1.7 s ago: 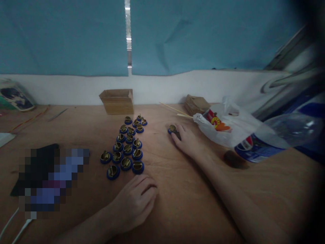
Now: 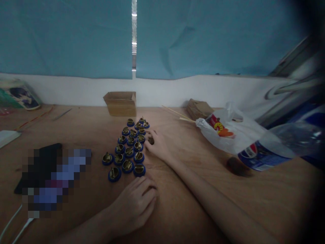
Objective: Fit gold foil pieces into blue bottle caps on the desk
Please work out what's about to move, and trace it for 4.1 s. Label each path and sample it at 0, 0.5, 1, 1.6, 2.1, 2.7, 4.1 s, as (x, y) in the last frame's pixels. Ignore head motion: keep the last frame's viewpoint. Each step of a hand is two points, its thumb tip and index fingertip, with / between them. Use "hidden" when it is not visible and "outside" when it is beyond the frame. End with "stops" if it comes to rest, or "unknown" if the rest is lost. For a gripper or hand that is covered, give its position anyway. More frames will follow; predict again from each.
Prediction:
blue cap with gold insert: (151, 140) (154, 138) (153, 137) (150, 132) (148, 131) (145, 130) (140, 135)
right hand: (147, 140)/(144, 133) (152, 137)/(153, 134) (150, 135)/(152, 133) (154, 134)/(151, 132) (151, 137)/(148, 132) (146, 137)/(146, 127) (147, 137)/(144, 127)

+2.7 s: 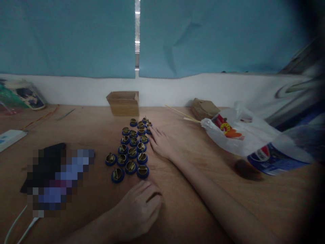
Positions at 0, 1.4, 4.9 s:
blue cap with gold insert: (149, 131) (144, 135) (144, 135)
right hand: (150, 137)/(149, 127) (150, 137)/(147, 128) (156, 142)/(145, 134)

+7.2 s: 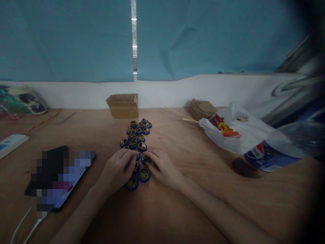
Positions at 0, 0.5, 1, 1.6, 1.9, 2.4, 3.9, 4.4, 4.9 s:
blue cap ring: (146, 159) (152, 160) (153, 158) (156, 151) (145, 164) (145, 164) (142, 163) (144, 165) (145, 165)
gold metal insert: (146, 158) (153, 158) (154, 157) (157, 151) (147, 166) (146, 171) (144, 168) (145, 171) (145, 172)
left hand: (134, 158)/(138, 155) (137, 162)/(142, 160) (142, 167)/(148, 166) (143, 168)/(149, 164) (147, 170)/(151, 162) (150, 174)/(152, 161) (148, 178)/(147, 158) (149, 180)/(149, 160) (150, 181)/(150, 160)
right hand: (148, 163)/(142, 155) (151, 162)/(152, 157) (152, 159)/(151, 156) (161, 153)/(156, 151) (156, 168)/(149, 165) (151, 173)/(150, 159) (149, 168)/(148, 158) (152, 166)/(151, 163) (152, 166)/(150, 164)

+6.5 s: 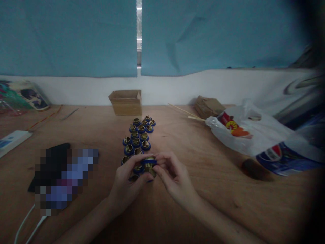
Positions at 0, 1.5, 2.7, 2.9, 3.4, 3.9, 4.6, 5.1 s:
blue cap ring: (149, 163) (152, 162) (149, 168) (150, 168) (153, 163) (151, 163) (152, 166) (151, 170)
left hand: (150, 172)/(150, 156) (149, 171)/(145, 161) (147, 173)/(144, 170) (143, 168)/(144, 169) (150, 173)/(146, 161) (149, 171)/(143, 160) (151, 171)/(142, 166) (141, 168)/(141, 166)
right hand: (156, 166)/(156, 162) (159, 164)/(157, 163) (155, 169)/(153, 167) (152, 170)/(151, 168) (154, 166)/(158, 165) (157, 170)/(154, 163) (155, 168)/(158, 165) (154, 172)/(158, 170)

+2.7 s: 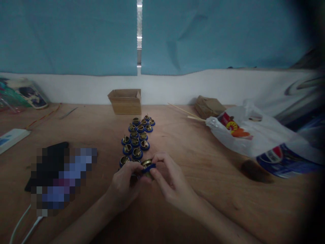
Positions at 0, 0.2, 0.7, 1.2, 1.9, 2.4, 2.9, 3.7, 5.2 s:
blue cap ring: (148, 168) (149, 169) (152, 164) (150, 164) (150, 166) (149, 171) (148, 171) (149, 170) (147, 159)
gold metal insert: (147, 165) (149, 166) (151, 163) (149, 164) (149, 163) (148, 164) (149, 162) (160, 152) (149, 166)
left hand: (146, 173)/(143, 170) (141, 168)/(143, 169) (148, 174)/(145, 161) (148, 171)/(142, 160) (149, 172)/(141, 166) (139, 168)/(139, 166) (141, 170)/(139, 167) (150, 167)/(144, 172) (151, 173)/(151, 164)
right hand: (153, 169)/(152, 167) (151, 171)/(150, 169) (153, 167)/(157, 165) (156, 170)/(153, 163) (153, 169)/(157, 165) (152, 172)/(156, 171) (156, 168)/(158, 167) (165, 159)/(164, 159) (153, 177)/(152, 178)

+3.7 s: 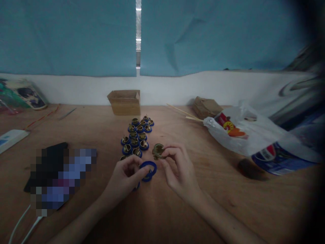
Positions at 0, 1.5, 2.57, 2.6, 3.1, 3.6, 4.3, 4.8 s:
blue cap ring: (148, 169) (146, 158) (146, 160) (146, 160) (145, 158) (147, 158) stops
gold metal insert: (158, 151) (148, 165) (148, 166) (148, 166) (147, 167) (150, 167) stops
left hand: (149, 166)/(143, 171) (149, 172)/(150, 163) (151, 176)/(149, 164) (151, 176)/(148, 164) (151, 177)/(147, 163) (151, 177)/(150, 163) (152, 176)/(152, 162) (150, 173)/(152, 160)
right hand: (164, 158)/(162, 158) (152, 175)/(151, 176) (154, 174)/(153, 173) (154, 174)/(153, 172) (152, 175)/(159, 182) (153, 174)/(161, 182) (153, 172)/(163, 180) (153, 170)/(162, 179)

